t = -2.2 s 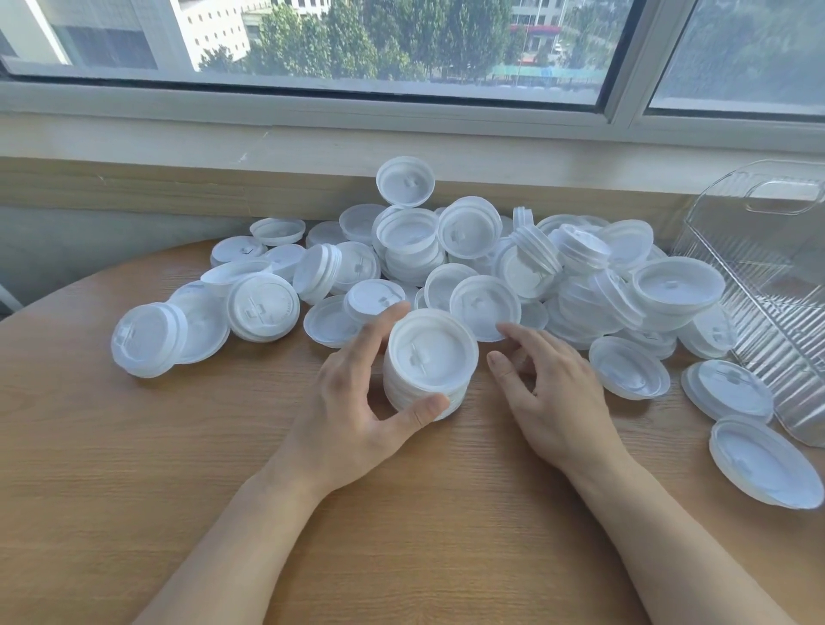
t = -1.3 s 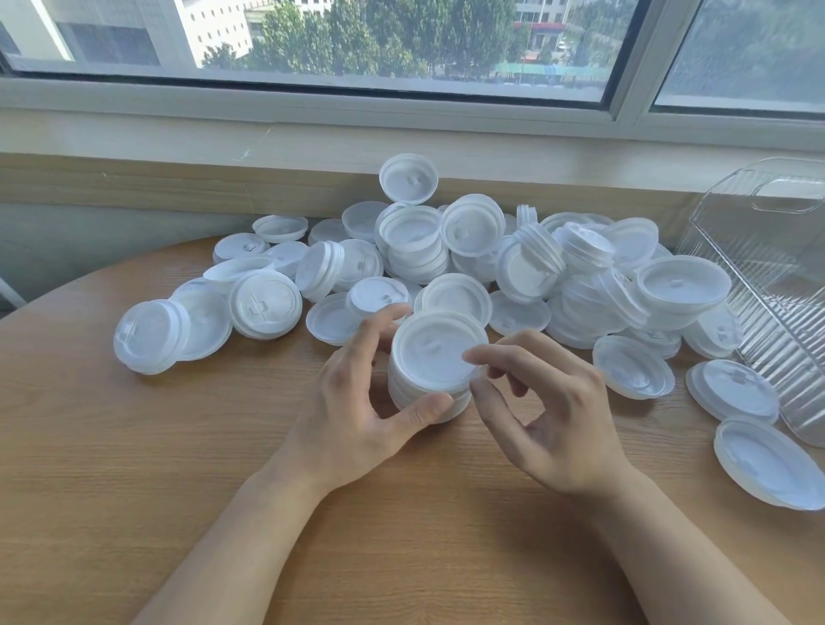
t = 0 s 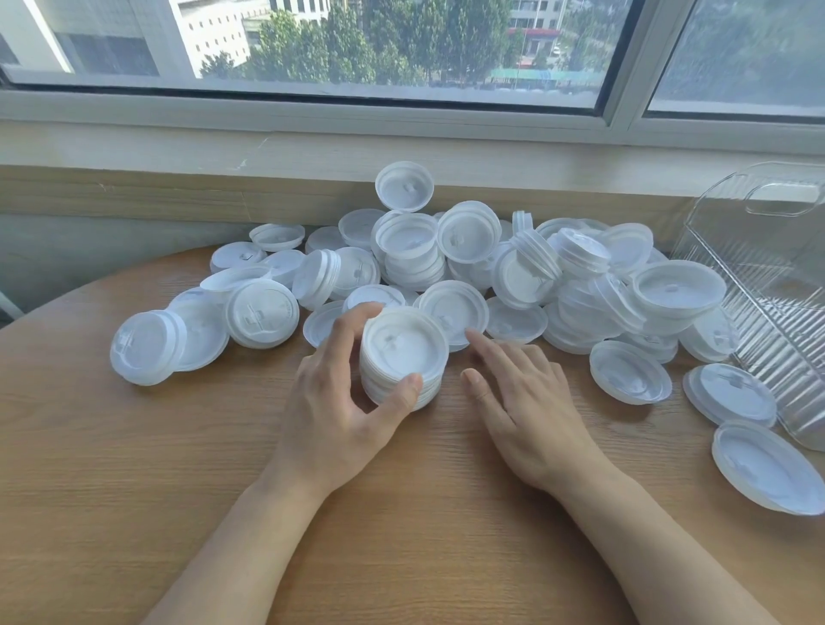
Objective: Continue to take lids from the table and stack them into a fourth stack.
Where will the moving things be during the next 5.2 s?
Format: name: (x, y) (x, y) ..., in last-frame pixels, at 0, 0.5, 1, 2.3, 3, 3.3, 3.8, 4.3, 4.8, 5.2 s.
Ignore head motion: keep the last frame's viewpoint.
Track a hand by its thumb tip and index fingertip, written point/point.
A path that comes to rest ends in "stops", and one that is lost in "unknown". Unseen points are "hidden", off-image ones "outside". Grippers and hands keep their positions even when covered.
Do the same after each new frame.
stack of white plastic lids: (402, 365) (412, 368) (415, 370) (416, 370) (423, 375) (425, 376) (425, 375) (426, 379) (410, 371) (391, 361)
white plastic cup lid: (405, 344) (414, 348) (418, 352) (420, 352) hidden hidden hidden hidden hidden hidden
white plastic cup lid: (452, 313) (449, 316) (458, 319) (471, 339) (426, 345) (432, 348) (430, 345) (430, 355) (413, 349) (394, 337)
left hand: (418, 379)/(387, 316) (425, 384)/(393, 316) (430, 387)/(398, 317) (432, 391)/(401, 319) (438, 395)/(400, 309) (438, 391)/(400, 304) (432, 384)/(409, 308) (418, 376)/(415, 322) (427, 384)/(399, 314) (412, 363)/(374, 307)
right hand: (472, 373)/(466, 327) (476, 369)/(472, 332) (488, 368)/(479, 333) (502, 360)/(498, 363) (475, 366)/(471, 370) (488, 363)/(478, 363) (479, 363)/(467, 315) (468, 367)/(460, 323) (479, 362)/(476, 326) (481, 381)/(478, 379)

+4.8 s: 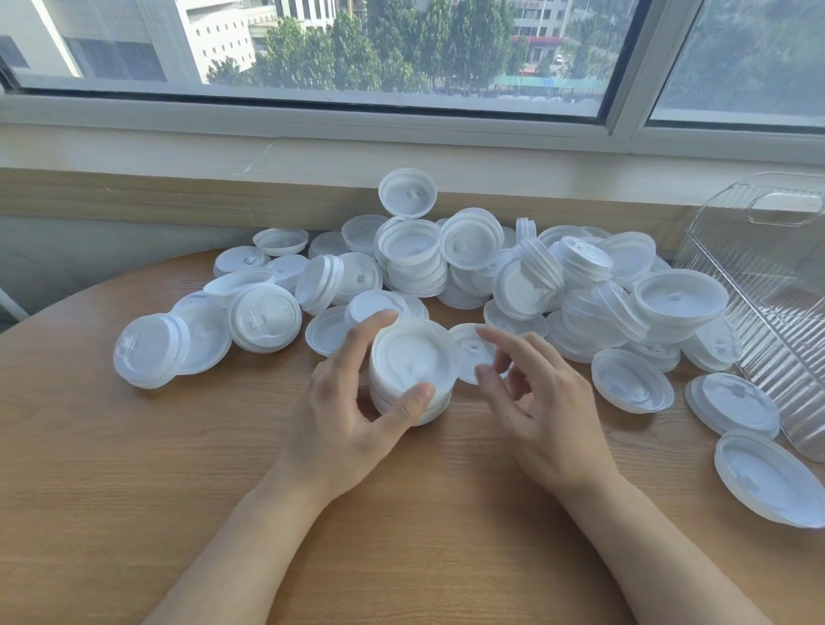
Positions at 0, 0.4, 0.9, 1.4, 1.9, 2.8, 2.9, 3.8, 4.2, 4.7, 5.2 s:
stack of white plastic lids: (411, 378) (393, 367) (413, 376) (420, 380) (425, 381) stops
white plastic cup lid: (415, 357) (396, 345) (409, 358) hidden hidden hidden hidden hidden hidden hidden hidden
white plastic cup lid: (472, 352) (474, 353) (450, 326) (427, 356) (427, 354) (429, 352) (429, 353) hidden hidden hidden hidden
white plastic cup lid: (516, 321) (516, 321) (516, 321) (516, 321) (516, 321) (495, 344) (499, 329) (434, 351) stops
left hand: (428, 391)/(401, 320) (414, 370)/(376, 313) (435, 390)/(392, 311) (434, 393)/(397, 310) (407, 367)/(409, 317) (418, 376)/(406, 314) (419, 376)/(407, 315) (425, 381)/(402, 306) (427, 380)/(411, 318) (431, 389)/(418, 325) (429, 386)/(407, 317)
right hand: (480, 369)/(478, 333) (482, 388)/(479, 386) (489, 362)/(479, 354) (471, 378)/(464, 340) (471, 372)/(463, 319) (508, 365)/(507, 364) (513, 352)/(511, 352) (497, 364)/(491, 317) (501, 356)/(480, 316) (481, 364)/(474, 332) (486, 365)/(477, 326)

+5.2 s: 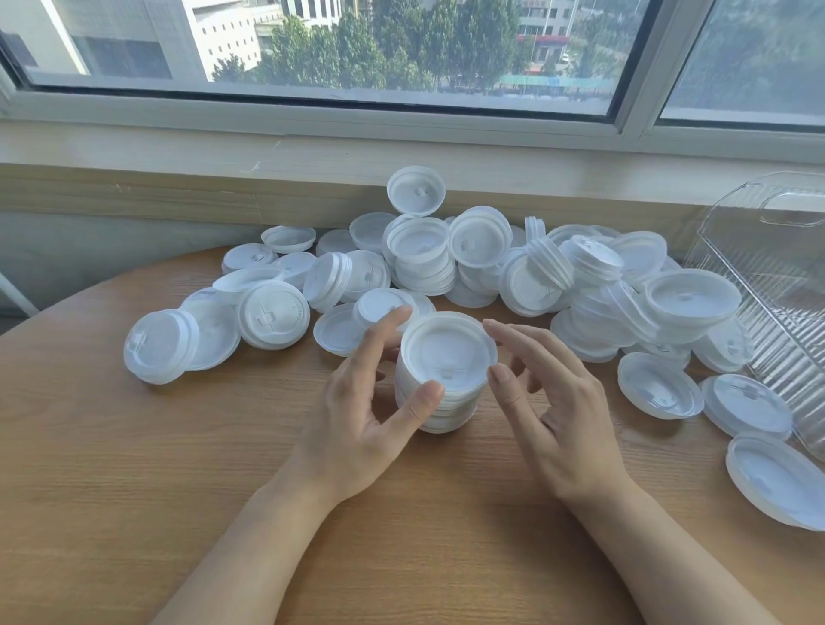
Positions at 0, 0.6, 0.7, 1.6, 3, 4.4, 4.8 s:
stack of white plastic lids: (441, 381) (437, 382) (437, 382) (315, 367) (407, 394) (477, 451) (708, 563)
white plastic cup lid: (447, 350) (446, 353) (446, 352) (310, 343) (407, 381) hidden hidden
white plastic cup lid: (384, 305) (384, 305) (384, 305) (382, 308) (450, 336) (499, 439) (791, 573)
left hand: (440, 384)/(417, 315) (440, 382)/(424, 320) (443, 385)/(424, 319) (335, 368)/(297, 306) (435, 421)/(391, 322) (504, 485)/(469, 373) outside/(731, 470)
right hand: (496, 363)/(488, 324) (494, 365)/(485, 333) (493, 364)/(483, 333) (388, 349)/(409, 292) (471, 379)/(465, 370) (545, 479)/(536, 389) outside

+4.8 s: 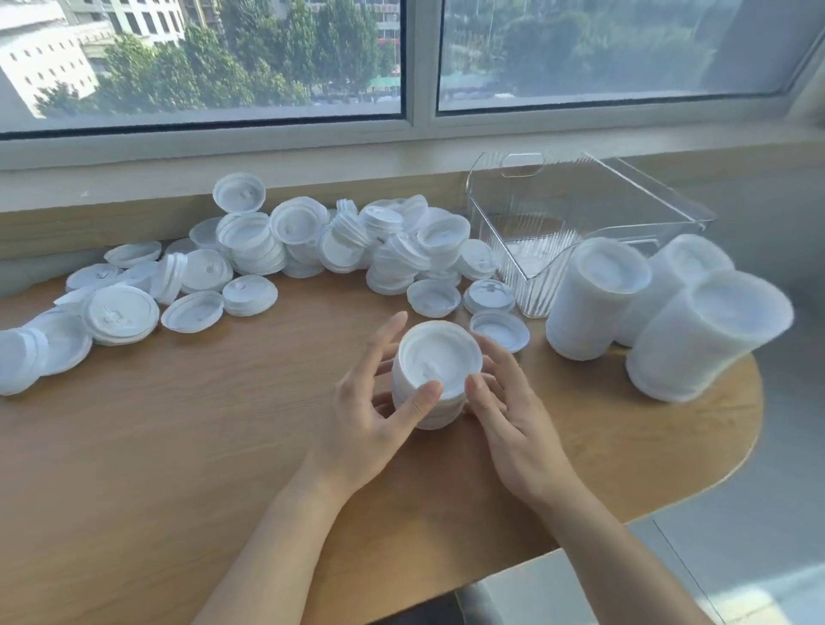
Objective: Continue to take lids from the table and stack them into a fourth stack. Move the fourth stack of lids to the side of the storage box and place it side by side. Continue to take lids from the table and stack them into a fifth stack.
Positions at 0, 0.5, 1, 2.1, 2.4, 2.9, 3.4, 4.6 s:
stack of white plastic lids: (434, 381) (578, 375) (621, 369) (520, 319) stops
white plastic cup lid: (438, 357) (587, 355) (630, 349) (647, 348) (647, 348) hidden hidden hidden
white plastic cup lid: (500, 331) (500, 331) (500, 331) (462, 336) (332, 325) (295, 318) (289, 318) (288, 331)
white plastic cup lid: (433, 298) (433, 298) (433, 298) (433, 298) (433, 298) (433, 298) (422, 289) (304, 313)
left hand: (440, 384)/(406, 314) (601, 381)/(566, 337) (639, 368)/(584, 319) (345, 369)/(335, 325) (314, 359)/(288, 300) (310, 342)/(277, 280) (308, 341)/(275, 279) (309, 351)/(278, 278)
right hand: (471, 372)/(468, 334) (634, 383)/(629, 366) (689, 376)/(681, 378) (463, 354)/(463, 354) (348, 347)/(348, 345) (324, 333)/(318, 328) (393, 286)/(405, 287) (316, 322)/(313, 326)

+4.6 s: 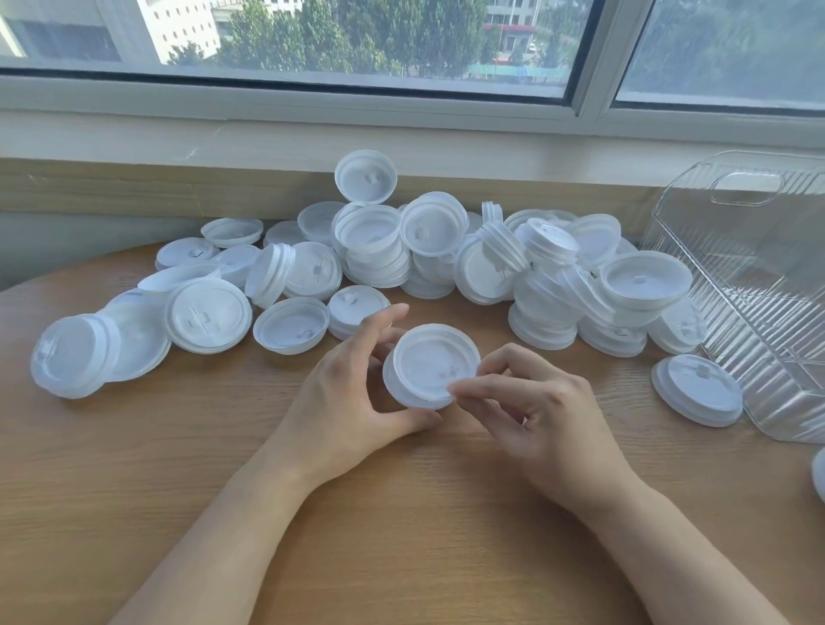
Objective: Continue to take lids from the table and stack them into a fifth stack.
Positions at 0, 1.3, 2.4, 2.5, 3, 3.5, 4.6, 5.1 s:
white plastic cup lid: (410, 385) (424, 382) (431, 385) (430, 385) (426, 383) (425, 381) (427, 397) (433, 400)
white plastic cup lid: hidden hidden (551, 329) (551, 329) (523, 346) (502, 353) (429, 377) (437, 381)
left hand: (439, 425)/(411, 310) (444, 410)/(410, 314) (444, 425)/(418, 316) (444, 424)/(420, 316) (442, 421)/(415, 316) (442, 419)/(413, 313) (450, 442)/(429, 326) (449, 418)/(425, 332)
right hand: (464, 393)/(453, 392) (527, 359)/(530, 308) (483, 381)/(474, 321) (490, 379)/(459, 342) (515, 361)/(530, 315) (480, 388)/(510, 301) (453, 406)/(444, 392) (461, 392)/(457, 347)

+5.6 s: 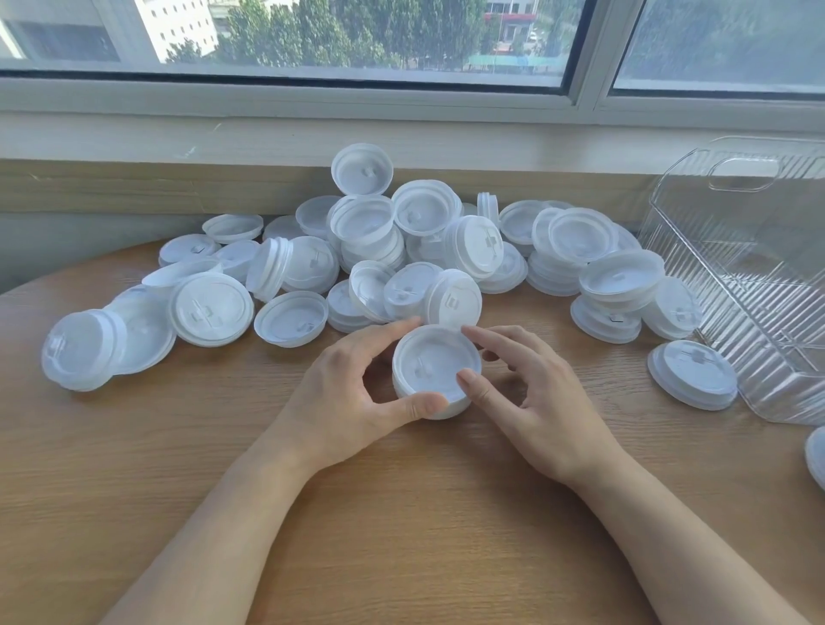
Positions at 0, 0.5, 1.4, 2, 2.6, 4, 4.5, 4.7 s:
white plastic cup lid: (452, 300) (452, 300) (456, 301) (457, 297) (444, 316) (416, 361) (420, 369) (421, 372)
left hand: (448, 404)/(426, 318) (449, 414)/(426, 326) (451, 404)/(433, 320) (448, 412)/(429, 323) (449, 424)/(430, 331) (441, 406)/(419, 322) stops
right hand: (463, 373)/(461, 333) (458, 378)/(462, 325) (476, 324)/(484, 272) (490, 319)/(505, 279) (473, 347)/(472, 337) (454, 359)/(439, 325) (464, 319)/(452, 288) (465, 312)/(449, 289)

